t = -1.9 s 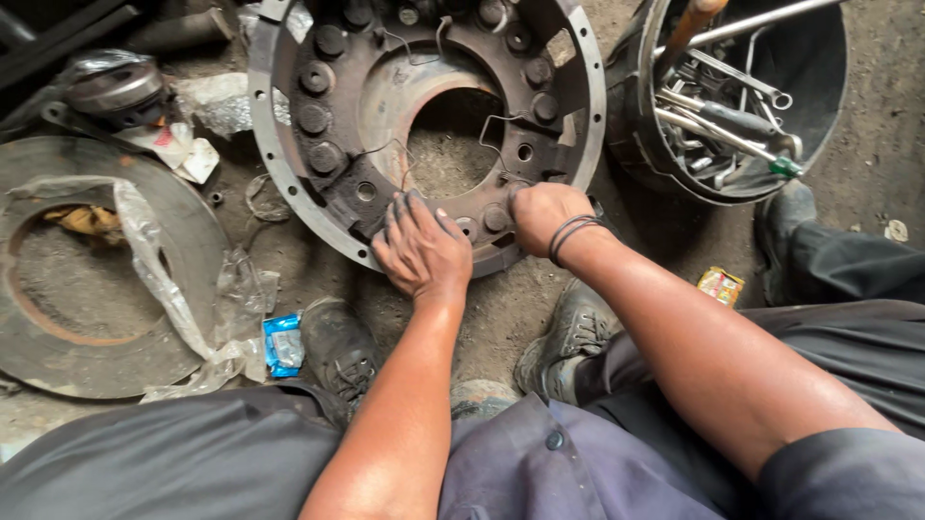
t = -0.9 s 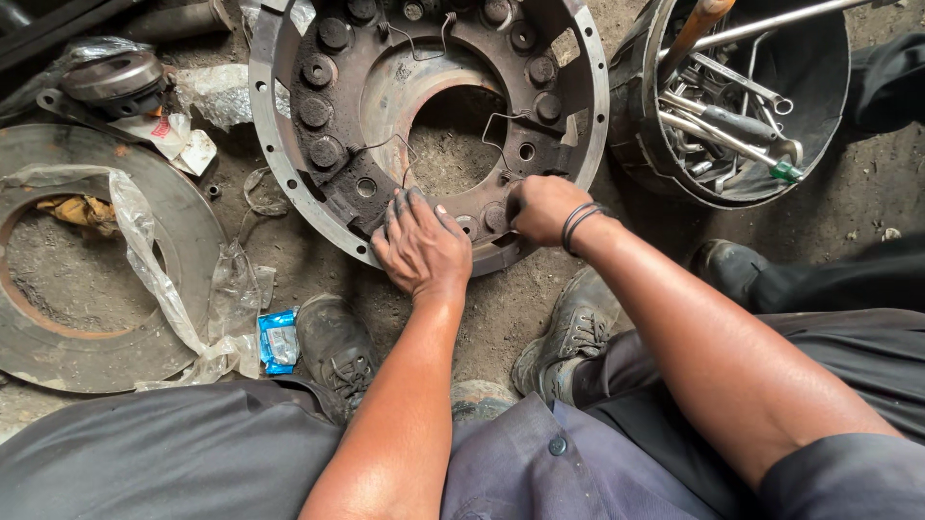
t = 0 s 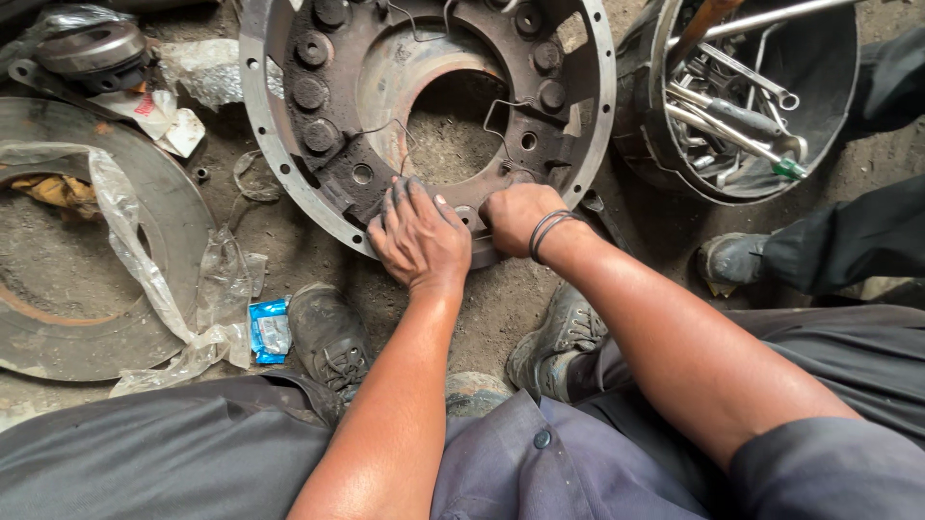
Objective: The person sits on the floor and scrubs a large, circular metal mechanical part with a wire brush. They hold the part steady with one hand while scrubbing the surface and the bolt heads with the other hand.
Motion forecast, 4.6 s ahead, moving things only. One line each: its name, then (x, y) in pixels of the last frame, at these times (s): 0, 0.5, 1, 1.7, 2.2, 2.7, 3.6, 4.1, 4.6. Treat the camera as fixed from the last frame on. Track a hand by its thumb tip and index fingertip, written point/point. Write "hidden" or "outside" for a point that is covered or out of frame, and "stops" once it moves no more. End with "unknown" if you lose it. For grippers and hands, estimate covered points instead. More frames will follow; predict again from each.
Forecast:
small dark scrubbing tool: (484, 214) (489, 213) (476, 229) hidden hidden hidden hidden hidden (569, 150)
right hand: (503, 232)/(495, 227) (507, 228)/(500, 225) (492, 239)/(477, 232) (516, 216)/(520, 217) (513, 220)/(515, 221) (492, 229)/(489, 229) (509, 215)/(514, 215) (510, 221)/(512, 216) (586, 173)/(576, 163)

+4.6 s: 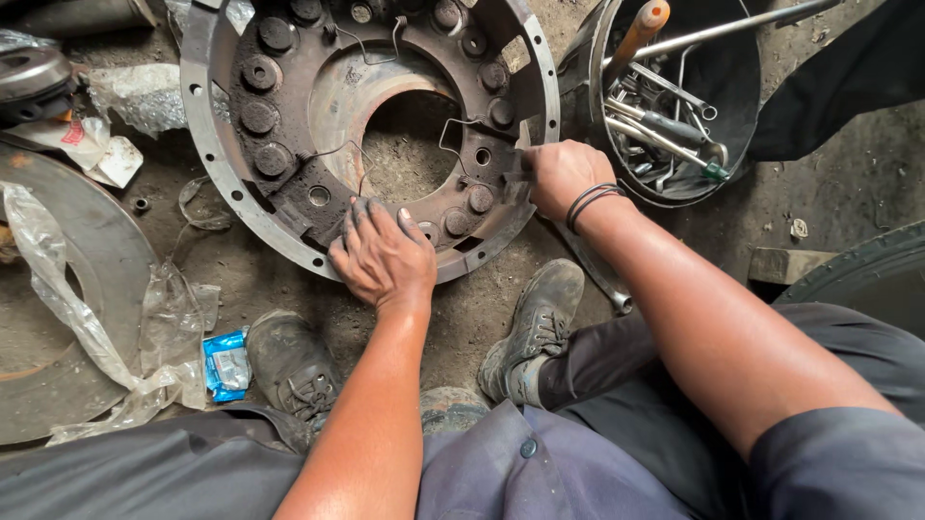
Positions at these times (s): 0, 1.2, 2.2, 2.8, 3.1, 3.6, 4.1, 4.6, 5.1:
small dark scrubbing tool: (520, 163) hidden hidden hidden hidden (513, 177) (484, 225) (517, 180) (516, 182)
right hand: (538, 184)/(528, 175) (495, 233)/(513, 206) (522, 187)/(527, 183) (494, 219)/(498, 208) (503, 219)/(513, 212) (528, 194)/(533, 187) (504, 233)/(501, 232) (534, 187)/(536, 189) (488, 238)/(496, 242)

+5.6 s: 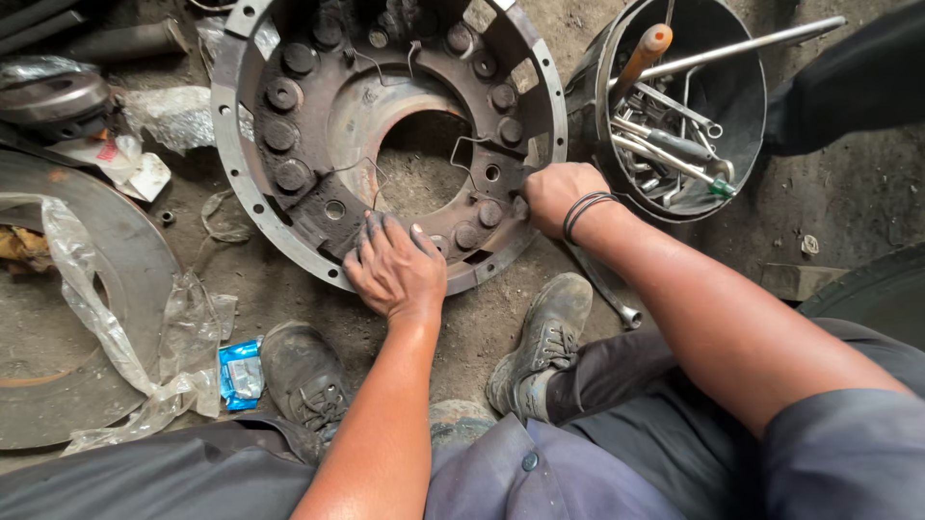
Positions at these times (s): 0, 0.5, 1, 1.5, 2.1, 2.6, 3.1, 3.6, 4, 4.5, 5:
small dark scrubbing tool: (520, 199) (495, 236) hidden hidden (559, 155) (540, 184) (533, 173) (524, 174) (521, 172) (506, 169) (526, 175)
right hand: (537, 209)/(542, 208) (509, 247)/(499, 239) (522, 217)/(527, 214) (508, 221)/(516, 211) (581, 166)/(566, 161) (563, 186)/(567, 179) (553, 170)/(538, 156) (538, 175)/(536, 166) (537, 180)/(532, 174) (525, 186)/(530, 177) (547, 187)/(540, 178)

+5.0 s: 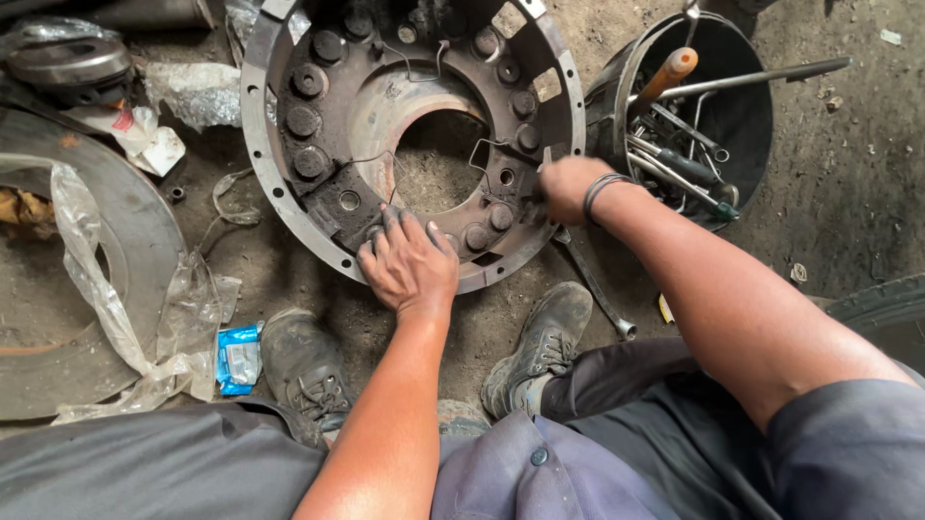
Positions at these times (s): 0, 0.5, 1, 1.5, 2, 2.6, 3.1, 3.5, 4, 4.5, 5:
small dark scrubbing tool: (539, 185) (550, 185) (566, 200) (566, 185) (565, 197) (534, 205) (510, 210) (514, 201) (527, 190) (541, 178) (556, 165)
left hand: (430, 225)/(404, 214) (437, 229)/(410, 219) (454, 223)/(428, 215) (462, 214)/(434, 203) (474, 222)/(448, 215) (453, 221)/(428, 206) (437, 226)/(412, 198) (435, 225)/(411, 201) (435, 222)/(411, 202) (433, 222)/(408, 208) (433, 220)/(408, 210)
right hand: (559, 198)/(552, 189) (568, 202)/(564, 193) (583, 224)/(573, 205) (576, 204)/(573, 188) (580, 210)/(576, 201) (506, 228)/(520, 220) (509, 226)/(517, 225) (512, 215)/(521, 217) (497, 226)/(503, 223) (516, 232)/(521, 208) (561, 185)/(549, 171)

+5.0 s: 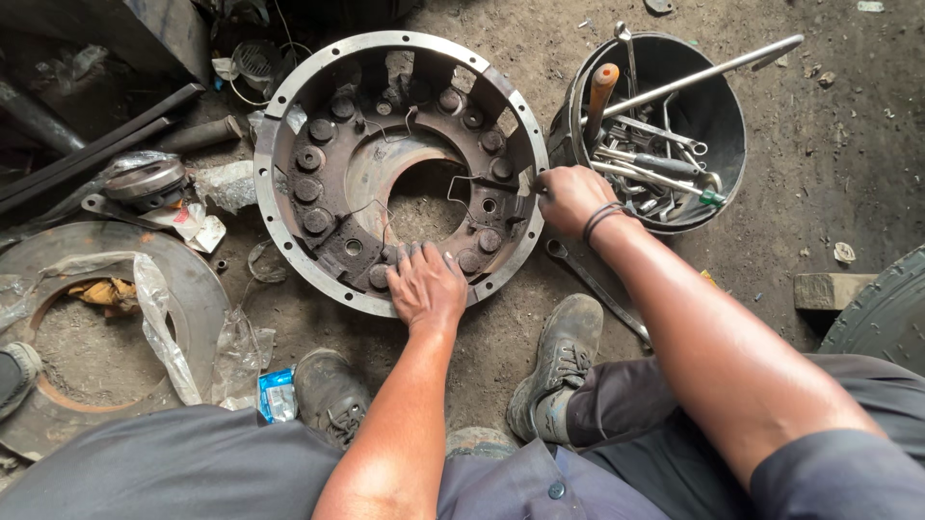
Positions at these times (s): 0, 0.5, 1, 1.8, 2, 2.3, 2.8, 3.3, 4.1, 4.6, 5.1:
small dark scrubbing tool: (539, 185) (530, 202) (517, 216) (506, 221) (504, 218) (501, 213) (506, 216) (525, 208) (525, 200) (526, 195) (529, 193)
left hand: (446, 253)/(427, 250) (448, 255)/(431, 251) (448, 240)/(429, 235) (477, 203)/(456, 184) (463, 246)/(446, 237) (485, 190)/(440, 144) (449, 208)/(393, 166) (446, 251)/(425, 251) stops
right hand: (547, 200)/(536, 192) (540, 210)/(541, 204) (518, 232)/(515, 217) (514, 233)/(511, 221) (514, 233)/(511, 225) (511, 230)/(507, 221) (512, 232)/(509, 210) (531, 226)/(531, 219) (531, 207)/(528, 197) (532, 200)/(528, 192) (540, 196)/(536, 189)

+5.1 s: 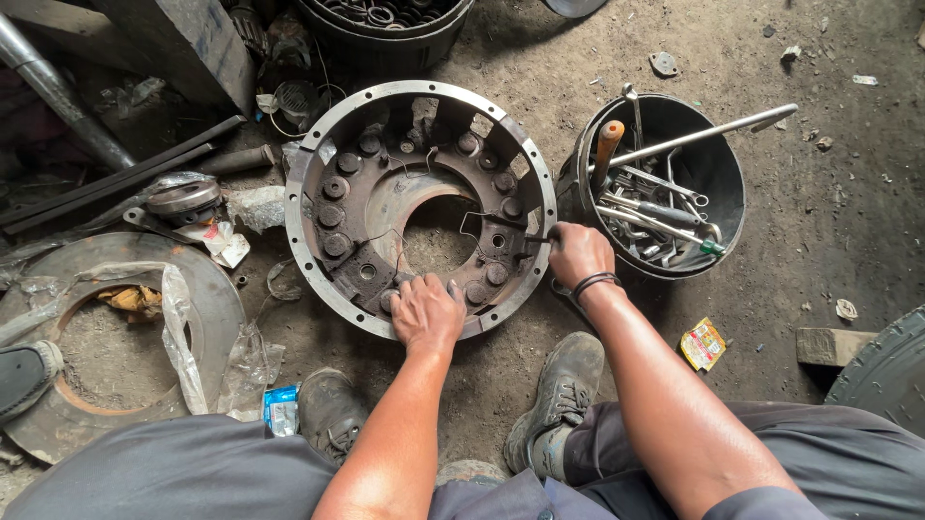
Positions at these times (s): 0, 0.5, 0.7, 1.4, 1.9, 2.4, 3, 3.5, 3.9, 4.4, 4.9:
small dark scrubbing tool: (542, 238) (527, 244) (526, 246) (538, 245) (532, 233) (520, 247) (528, 246) (514, 245) (528, 242) stops
right hand: (553, 242)/(549, 235) (542, 250)/(542, 248) (538, 257)/(541, 255) (547, 252)/(539, 246) (539, 251)/(530, 243) (525, 258)/(518, 248) (534, 250)/(534, 246) (524, 255)/(526, 252) (531, 253)/(530, 245) (534, 242)/(533, 234) (527, 245)/(530, 241)

